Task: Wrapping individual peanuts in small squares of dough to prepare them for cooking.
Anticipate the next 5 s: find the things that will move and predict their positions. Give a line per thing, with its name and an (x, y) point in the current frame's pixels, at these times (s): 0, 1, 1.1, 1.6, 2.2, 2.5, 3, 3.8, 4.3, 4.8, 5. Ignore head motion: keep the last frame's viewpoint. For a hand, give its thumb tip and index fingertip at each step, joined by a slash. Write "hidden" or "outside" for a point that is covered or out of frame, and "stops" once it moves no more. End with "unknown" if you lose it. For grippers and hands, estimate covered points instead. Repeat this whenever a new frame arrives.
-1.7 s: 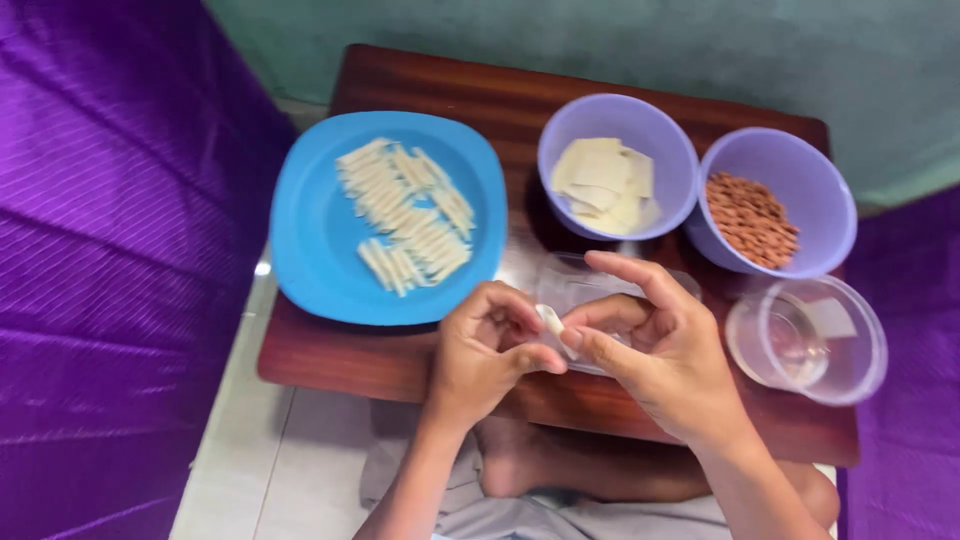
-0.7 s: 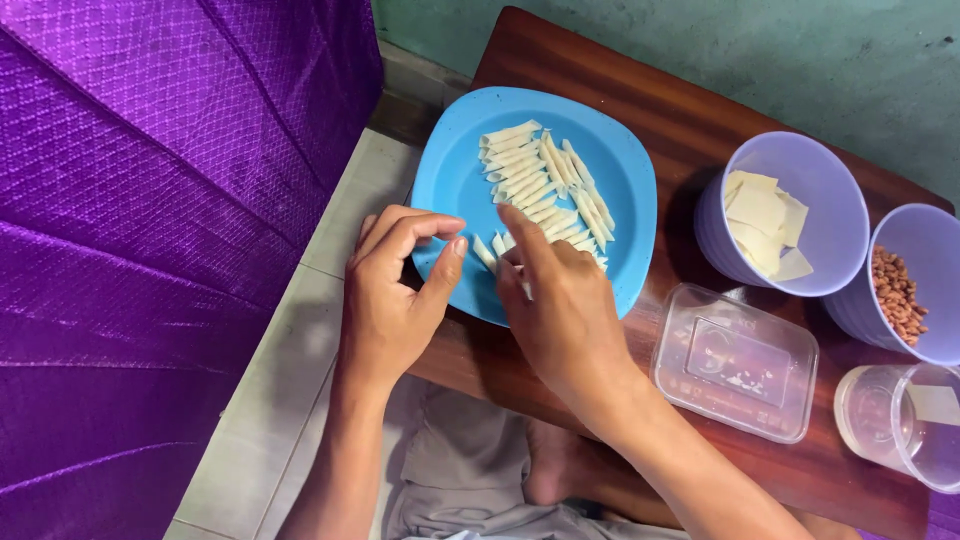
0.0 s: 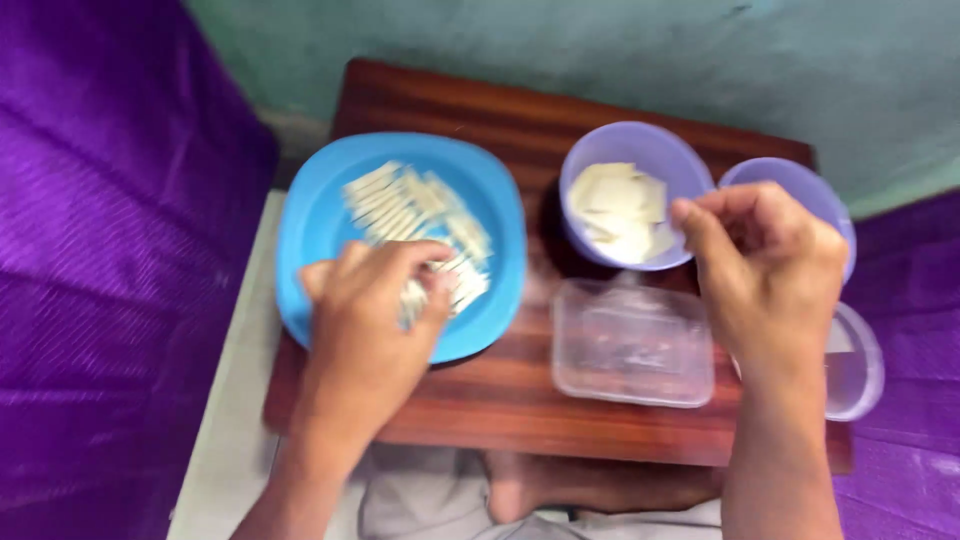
thin dough square wrapper: hidden hidden hidden (703, 203) (709, 196) (710, 196) (716, 196) (708, 212) (704, 201) (696, 193) (687, 191)
left hand: (448, 293)/(452, 256) (629, 219)/(622, 218) (645, 213)/(638, 213) (687, 208)/(692, 195) (701, 193)/(715, 180) (698, 192)/(708, 185) (700, 194)/(705, 190) (698, 213)/(692, 202) (672, 216)/(679, 163) (673, 203)/(679, 144) (667, 193)/(671, 132)
right hand: (684, 210)/(697, 216) (782, 203)/(793, 168) (779, 204)/(795, 166) (699, 215)/(737, 163) (697, 215)/(748, 167) (702, 214)/(748, 169) (720, 216)/(755, 166) (689, 218)/(721, 164) (716, 206)/(741, 175) (691, 212)/(727, 176) (687, 219)/(731, 172)

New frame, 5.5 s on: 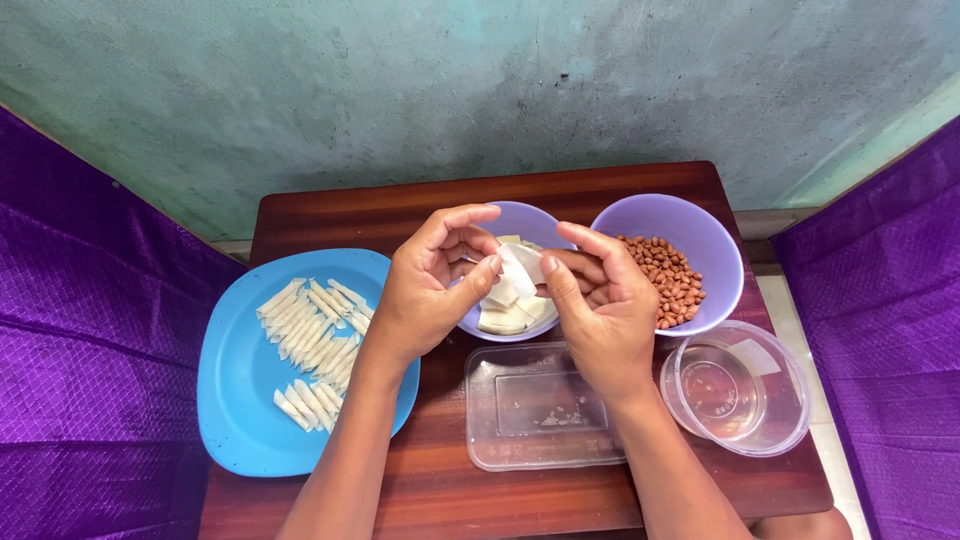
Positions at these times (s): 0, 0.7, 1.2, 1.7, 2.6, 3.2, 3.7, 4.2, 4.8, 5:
thin dough square wrapper: (530, 262) (547, 255) (572, 258) (558, 377) (561, 404) (578, 410) stops
left hand: (500, 264)/(495, 208) (485, 267)/(490, 211) (502, 274)/(508, 246) (540, 378)/(550, 332) (536, 404)/(539, 392) (641, 302)/(653, 297) (626, 301)/(642, 293) stops
right hand: (548, 265)/(563, 222) (581, 247)/(590, 221) (609, 240)/(619, 217) (581, 357)/(582, 321) (604, 430)/(614, 435) (763, 315)/(751, 307) (690, 301)/(670, 285) (681, 270)/(667, 253) (700, 281)/(684, 275) (692, 302)/(685, 294)

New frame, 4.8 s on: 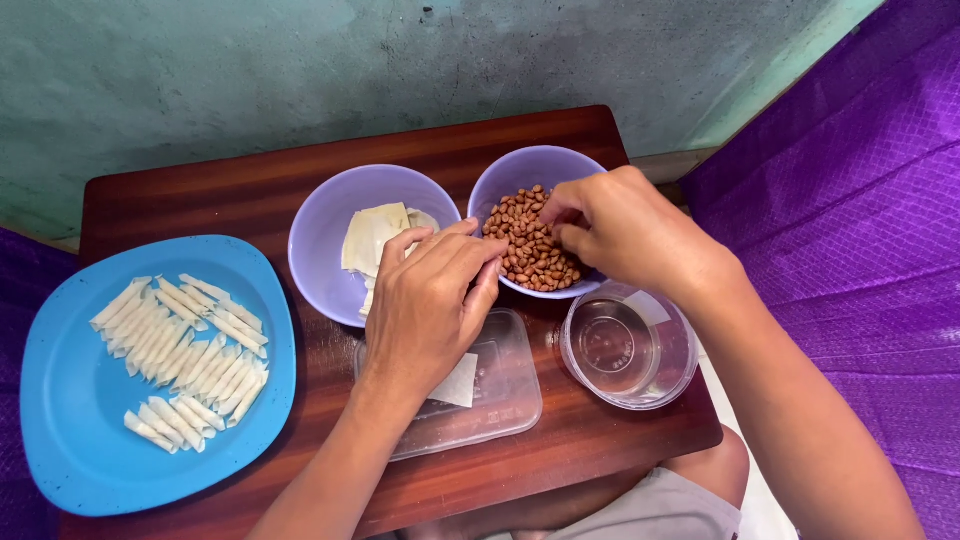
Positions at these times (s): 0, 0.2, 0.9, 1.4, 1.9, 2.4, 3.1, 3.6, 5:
thin dough square wrapper: (458, 381) (458, 381) (458, 381) (458, 381) (447, 390) (447, 398) (449, 395) (448, 394) (445, 377)
left hand: (493, 261)/(504, 249) (493, 262)/(503, 250) (490, 265)/(495, 243) (463, 368)/(470, 344) (412, 396)/(432, 382) (400, 403)/(427, 393) (403, 405)/(428, 395) (407, 402)/(422, 391) (436, 413)/(437, 398)
right hand: (565, 232)/(551, 227) (561, 254)/(556, 246) (581, 223)/(554, 209) (503, 451)/(487, 439) (499, 394)/(475, 383) (481, 412)/(473, 411) (486, 405)/(476, 403) (487, 415)/(482, 416) (463, 406)/(455, 402)

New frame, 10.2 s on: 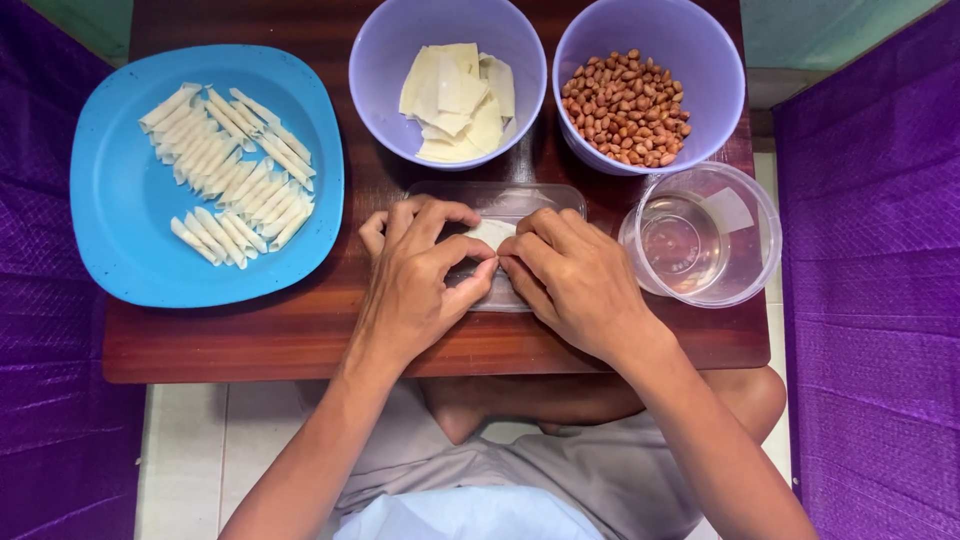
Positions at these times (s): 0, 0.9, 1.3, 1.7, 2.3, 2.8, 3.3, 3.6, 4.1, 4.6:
thin dough square wrapper: (492, 234) (490, 235) (489, 234) (489, 235) (488, 232) (489, 232) (488, 232) (474, 234) (477, 239) (472, 262)
left hand: (495, 261)/(488, 259) (490, 260)/(483, 258) (487, 259)/(482, 255) (486, 260)/(482, 257) (489, 256)/(482, 252) (482, 255)/(480, 246) (477, 244)/(472, 237) (451, 230)/(457, 225) (454, 271)/(460, 260) (483, 285)/(506, 283)
right hand: (506, 256)/(515, 259) (504, 263)/(502, 260) (503, 261)/(498, 253) (502, 258)/(498, 251) (503, 253)/(500, 251) (503, 251)/(490, 244) (500, 246)/(495, 241) (495, 245)/(490, 236) (496, 240)/(493, 238) (496, 279)/(487, 271)

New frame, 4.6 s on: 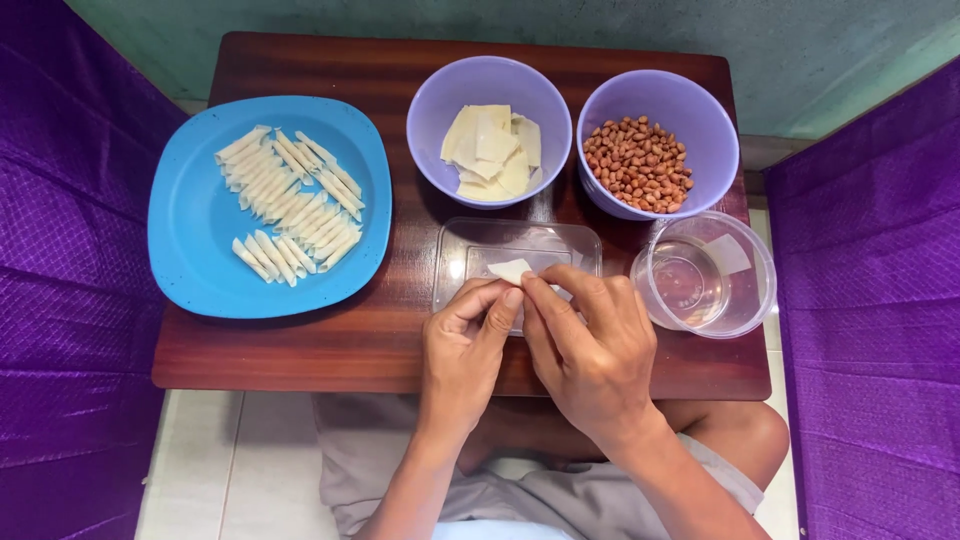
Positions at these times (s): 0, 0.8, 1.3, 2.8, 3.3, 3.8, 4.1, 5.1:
thin dough square wrapper: (510, 272) (540, 317) (587, 320) (632, 314) (640, 317) (643, 313) (642, 315) (602, 318)
left hand: (517, 293)/(536, 293) (541, 322)/(536, 323) (586, 335)/(590, 328) (639, 317)/(632, 322) (647, 319)/(641, 323) (644, 314)/(644, 321) (635, 327)/(637, 328) (614, 340)/(594, 326)
right hand: (531, 285)/(524, 277) (605, 330)/(605, 298) (616, 350)/(622, 317) (749, 272)/(712, 290) (739, 274)/(726, 331) (764, 345)/(683, 307) (726, 349)/(667, 316) (628, 349)/(660, 283)

